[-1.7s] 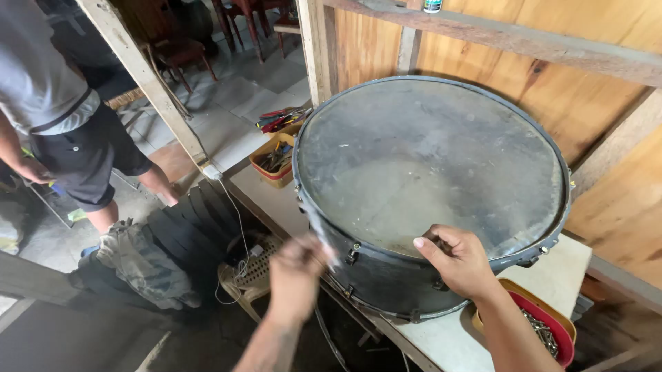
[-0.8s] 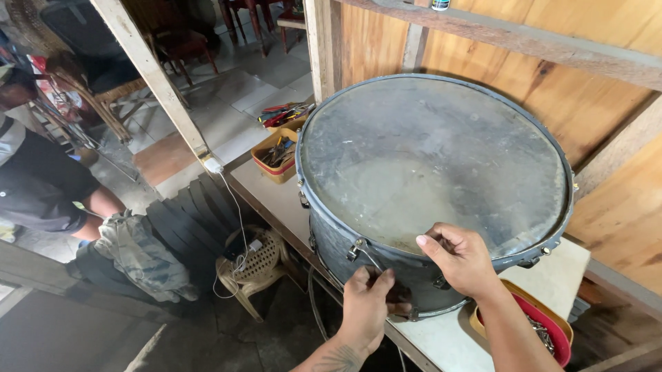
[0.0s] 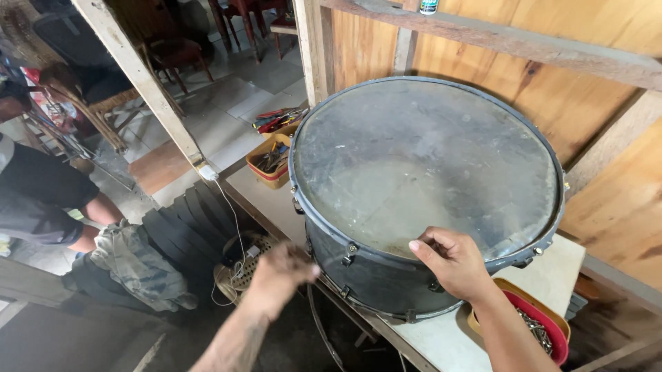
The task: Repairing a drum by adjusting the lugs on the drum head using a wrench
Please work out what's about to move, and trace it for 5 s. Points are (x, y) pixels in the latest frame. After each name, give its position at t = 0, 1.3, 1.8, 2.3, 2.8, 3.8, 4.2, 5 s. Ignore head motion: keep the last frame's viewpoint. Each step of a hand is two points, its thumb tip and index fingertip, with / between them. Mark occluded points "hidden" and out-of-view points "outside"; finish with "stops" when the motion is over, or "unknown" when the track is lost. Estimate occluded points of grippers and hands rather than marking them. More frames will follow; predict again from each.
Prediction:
silver open-ended wrench: hidden (361, 278) (366, 278) (371, 270) (370, 268) (292, 193) (282, 232) (296, 282)
left hand: (318, 272)/(310, 253) (359, 298)/(357, 271) (373, 280)/(372, 284) (382, 271)/(384, 271) (382, 271)/(382, 265) (309, 190)/(293, 182) (271, 198)/(279, 197) (300, 288)/(300, 288)
right hand: (414, 244)/(425, 259) (414, 241)/(425, 258) (415, 240)/(421, 258) (415, 240)/(422, 258) (413, 240)/(425, 257) (411, 247)/(418, 258) (413, 250)/(425, 261) (399, 290)/(412, 283)

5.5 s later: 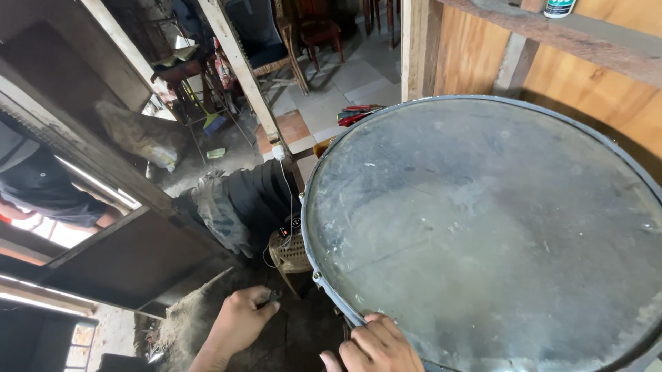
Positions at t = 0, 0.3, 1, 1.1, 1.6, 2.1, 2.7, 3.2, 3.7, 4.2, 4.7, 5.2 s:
silver open-ended wrench: (271, 297) (203, 253) (291, 322) (298, 325) (306, 352) (326, 352) (302, 349) (293, 342) (296, 329) (295, 275) (303, 272) (269, 283)
left hand: (275, 306)/(272, 308) (219, 274)/(219, 260) (302, 307)/(300, 321) (307, 310)/(311, 316) (318, 328)/(311, 342) (327, 324)/(326, 333) (315, 323)/(305, 333) (312, 321)/(299, 328) (290, 342)/(276, 346) (296, 253)/(293, 233) (297, 244)/(302, 232) (265, 302)/(274, 279)
right hand: (329, 344)/(352, 364) (328, 345)/(355, 350) (338, 311)/(352, 296) (345, 314)/(352, 300) (339, 338)/(343, 323) (341, 355)/(340, 329) (330, 362)/(331, 355) (325, 363)/(330, 354) (336, 361)/(338, 354) (335, 361)/(340, 357) (337, 360)/(339, 357) (330, 361)/(334, 359)

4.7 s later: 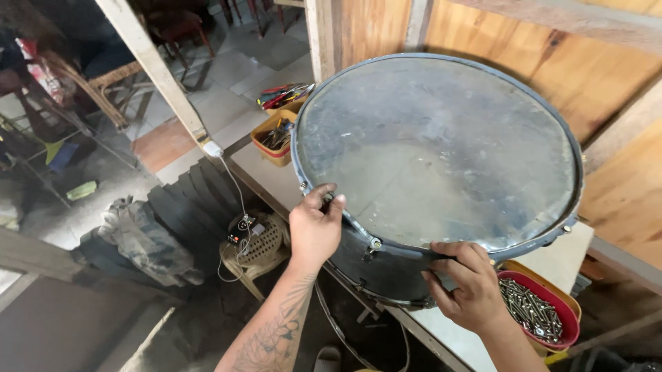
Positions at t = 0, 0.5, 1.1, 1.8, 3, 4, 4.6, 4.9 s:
silver open-ended wrench: (353, 222) (317, 250) (384, 280) (402, 263) (344, 226) (291, 272) (254, 144) (250, 132)
left hand: (339, 198)/(334, 187) (323, 268)/(318, 245) (390, 284)/(385, 293) (413, 263)/(406, 268) (328, 209)/(330, 207) (285, 288)/(290, 275) (226, 260)/(234, 250) (228, 254)/(232, 249)
right hand: (427, 271)/(429, 266) (425, 273)/(427, 270) (424, 272)/(429, 268) (436, 279)/(425, 262) (426, 250)/(430, 262) (291, 261)/(287, 266) (250, 141)/(256, 154) (248, 126)/(249, 138)

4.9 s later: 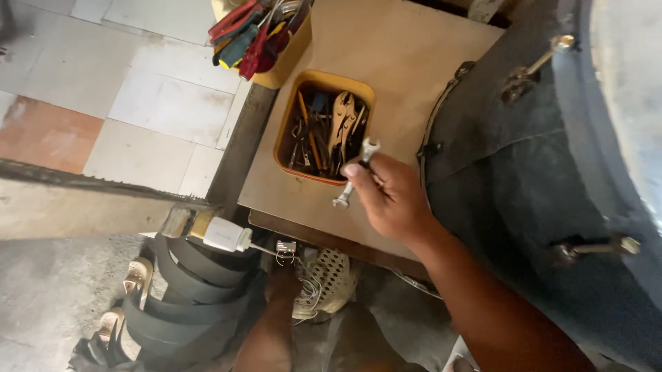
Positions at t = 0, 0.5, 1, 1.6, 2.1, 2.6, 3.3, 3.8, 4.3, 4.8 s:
silver open-ended wrench: (356, 174) (379, 159) (385, 166) (372, 164) (379, 161) (394, 199) (441, 308) outside outside outside
left hand: (295, 280)/(293, 268) (289, 262)/(288, 262) (282, 272)/(282, 273) (291, 290)/(286, 260) (294, 279)/(284, 251) (296, 337)/(293, 336) (344, 163)/(315, 158) (454, 339)/(447, 317) outside outside
right hand: (348, 163)/(356, 187) (375, 151)/(371, 170) (380, 156)/(374, 175) (367, 161)/(374, 179) (371, 151)/(381, 176) (388, 195)/(391, 211) (452, 315)/(444, 316) outside outside outside

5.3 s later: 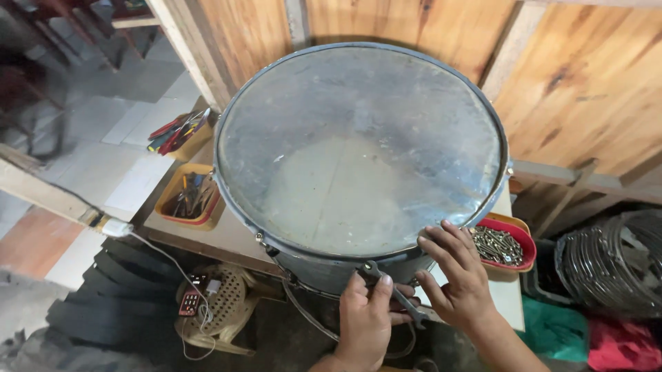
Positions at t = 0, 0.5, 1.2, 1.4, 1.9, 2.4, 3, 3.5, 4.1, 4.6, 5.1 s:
silver open-ended wrench: (394, 295) (402, 270) (327, 298) (324, 258) (324, 264) (246, 303) (265, 280) (273, 274) (266, 274) (225, 228) (222, 210)
left hand: (388, 277)/(389, 281) (383, 265)/(385, 266) (351, 299)/(331, 283) (329, 260)/(301, 248) (301, 257)/(284, 258) (245, 314)/(238, 323) (264, 271)/(267, 267) (275, 259)/(272, 257) (270, 263)/(270, 264) (212, 211)/(215, 216) (203, 185)/(215, 201)
right hand: (419, 271)/(420, 243) (432, 286)/(429, 263) (447, 269)/(433, 247) (447, 267)/(434, 250) (435, 261)/(434, 253) (433, 257)/(434, 251) (375, 221)/(380, 206) (374, 221)/(379, 202) stops

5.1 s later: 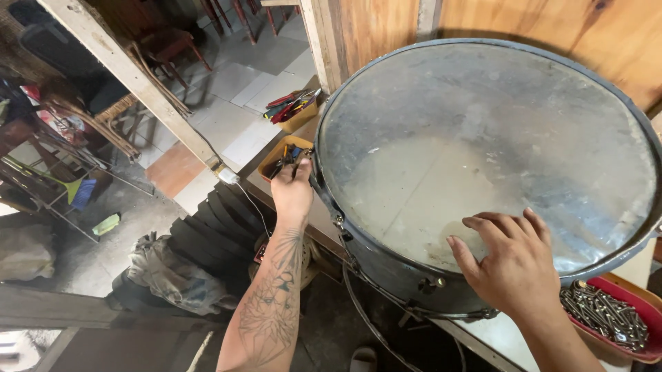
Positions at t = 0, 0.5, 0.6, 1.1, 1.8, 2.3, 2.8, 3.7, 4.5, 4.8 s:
silver open-ended wrench: (313, 186) (254, 167) (291, 189) (330, 245) (352, 251) (364, 246) (353, 253) (308, 214) (258, 161) (360, 295)
left hand: (304, 160)/(309, 176) (237, 169)/(238, 170) (279, 217)/(275, 210) (324, 266)/(322, 262) (362, 260)/(359, 263) (378, 246)/(377, 256) (365, 258)/(361, 271) (295, 208)/(298, 215) (264, 177)/(263, 181) (368, 303)/(377, 301)
right hand: (453, 241)/(467, 224) (458, 242)/(471, 224) (458, 242)/(471, 224) (453, 244)/(468, 218) (452, 238)/(466, 218) (453, 238)/(464, 219) (453, 240)/(465, 220) (452, 237)/(465, 218) (458, 238)/(470, 221) (489, 272)/(490, 262)

